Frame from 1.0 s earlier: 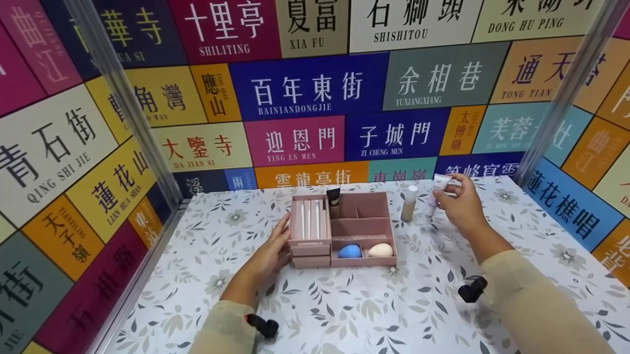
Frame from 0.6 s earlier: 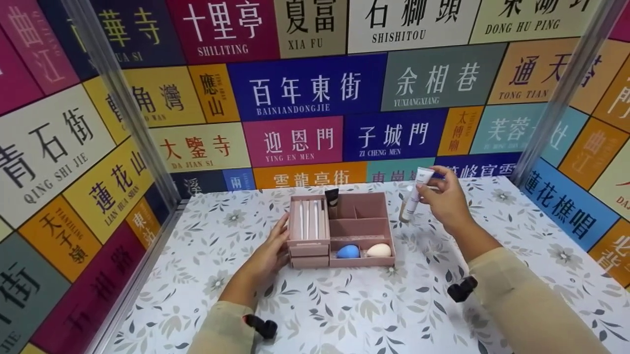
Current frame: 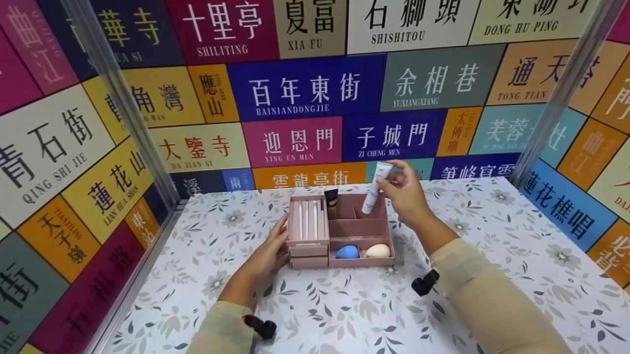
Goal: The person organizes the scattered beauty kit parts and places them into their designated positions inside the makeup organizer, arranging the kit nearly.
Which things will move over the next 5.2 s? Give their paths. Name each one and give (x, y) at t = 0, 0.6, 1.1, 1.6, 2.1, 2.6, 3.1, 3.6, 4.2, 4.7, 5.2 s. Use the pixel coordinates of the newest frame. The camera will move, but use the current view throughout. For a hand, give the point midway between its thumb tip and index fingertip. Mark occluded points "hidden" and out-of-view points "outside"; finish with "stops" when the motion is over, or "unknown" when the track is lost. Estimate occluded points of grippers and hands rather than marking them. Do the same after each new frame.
white cosmetic tube: (375, 188) (352, 196) (347, 204) stops
right hand: (388, 166) (361, 178) (355, 190) (355, 190) (355, 191) (360, 189) (385, 188) (407, 189) (421, 193) (420, 191) (413, 189)

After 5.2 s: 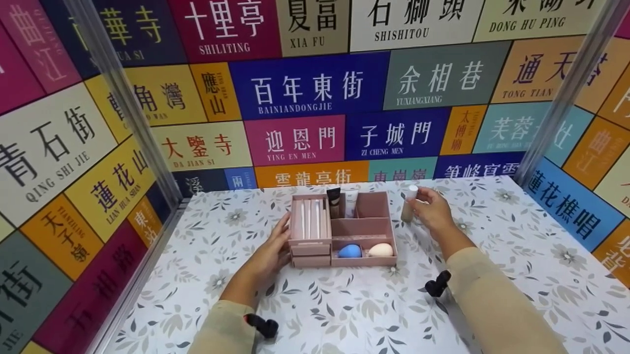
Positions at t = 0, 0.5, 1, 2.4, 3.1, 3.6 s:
beige foundation bottle with white cap: (408, 204) (407, 198) (404, 188) (375, 198) (372, 207) (372, 209)
right hand: (417, 188) (415, 183) (412, 170) (381, 180) (379, 189) (378, 195)

